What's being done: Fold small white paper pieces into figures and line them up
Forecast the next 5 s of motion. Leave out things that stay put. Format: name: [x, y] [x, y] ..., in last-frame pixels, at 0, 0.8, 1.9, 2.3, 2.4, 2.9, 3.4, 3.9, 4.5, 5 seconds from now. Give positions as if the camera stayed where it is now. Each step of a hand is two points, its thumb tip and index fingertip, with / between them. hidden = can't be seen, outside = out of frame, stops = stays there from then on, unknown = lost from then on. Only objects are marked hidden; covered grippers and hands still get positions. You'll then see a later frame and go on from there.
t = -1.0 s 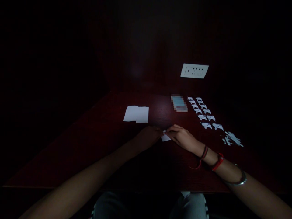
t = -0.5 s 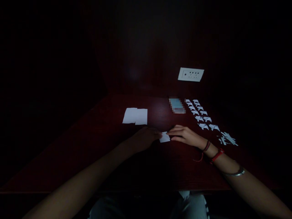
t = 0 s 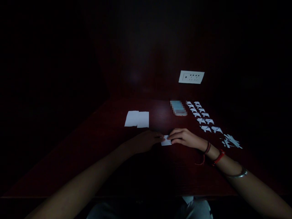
left hand: [155, 142]/[167, 141] [155, 143]/[168, 139] [155, 141]/[169, 141] [157, 142]/[167, 141] [157, 143]/[167, 140] [160, 145]/[168, 142] [162, 151]/[169, 141] [162, 153]/[171, 145] stops
right hand: [173, 143]/[168, 142] [170, 135]/[170, 137] [175, 140]/[168, 141] [177, 136]/[169, 136] [176, 137]/[168, 137] [174, 135]/[168, 132] [172, 138]/[169, 131] [175, 138]/[169, 134] [173, 139]/[169, 133] [175, 141]/[172, 144]

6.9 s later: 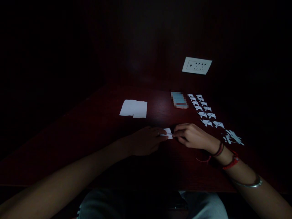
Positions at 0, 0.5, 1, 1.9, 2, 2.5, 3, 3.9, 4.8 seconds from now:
left hand: [159, 145]/[169, 138] [158, 143]/[169, 138] [159, 143]/[169, 138] [157, 141]/[168, 138] [157, 140]/[169, 136] [156, 140]/[171, 139] [157, 139]/[171, 135] [159, 138]/[170, 135] [153, 132]/[169, 134]
right hand: [178, 137]/[173, 139] [178, 133]/[170, 131] [176, 139]/[168, 137] [177, 134]/[170, 131] [177, 134]/[170, 133] [172, 127]/[170, 129] [172, 127]/[170, 129] [171, 127]/[170, 129] [176, 133]/[169, 133]

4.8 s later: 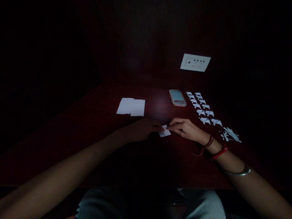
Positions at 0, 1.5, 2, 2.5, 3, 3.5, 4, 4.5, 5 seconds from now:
left hand: [150, 130]/[166, 131] [163, 140]/[165, 135] [163, 139]/[166, 134] [162, 140]/[167, 134] [162, 140]/[167, 133] stops
right hand: [173, 130]/[167, 131] [170, 130]/[168, 129] [168, 130]/[168, 125] [168, 129]/[168, 125] [169, 129]/[168, 125] [168, 128]/[167, 124] [169, 128]/[169, 126] [169, 129]/[168, 126] [170, 129]/[170, 128]

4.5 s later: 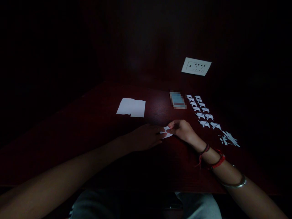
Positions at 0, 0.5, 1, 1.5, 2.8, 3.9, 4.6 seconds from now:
right hand: [168, 131]/[168, 129] [170, 132]/[169, 131] [168, 130]/[168, 131] [168, 129]/[168, 131] [176, 135]/[167, 135] [176, 139]/[166, 136] [175, 138]/[168, 136]

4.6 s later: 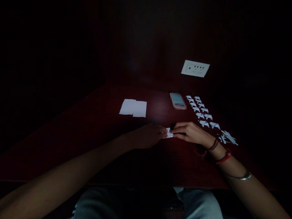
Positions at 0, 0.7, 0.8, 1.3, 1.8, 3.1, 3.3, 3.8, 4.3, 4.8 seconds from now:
right hand: [176, 136]/[170, 134] [175, 131]/[175, 134] [175, 132]/[176, 134] [173, 132]/[174, 134] [177, 134]/[171, 136] [174, 133]/[172, 133] [172, 134]/[171, 133] [173, 134]/[170, 136] stops

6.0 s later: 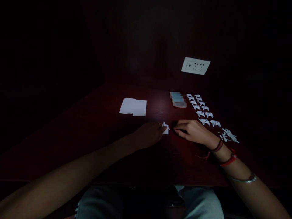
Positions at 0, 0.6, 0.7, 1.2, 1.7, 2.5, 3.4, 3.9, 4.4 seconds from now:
left hand: [163, 134]/[167, 129] [159, 134]/[167, 132] [160, 135]/[166, 132] [160, 135]/[167, 132] [161, 136]/[166, 132] [152, 137]/[164, 131] [155, 135]/[166, 130] [154, 133]/[165, 131] [154, 133]/[165, 131]
right hand: [178, 132]/[173, 132] [174, 132]/[169, 131] [173, 134]/[168, 131] [173, 132]/[170, 132] [170, 131]/[170, 131] [170, 130]/[168, 130] [170, 128]/[167, 128] [171, 131]/[168, 132] [171, 133]/[168, 134]

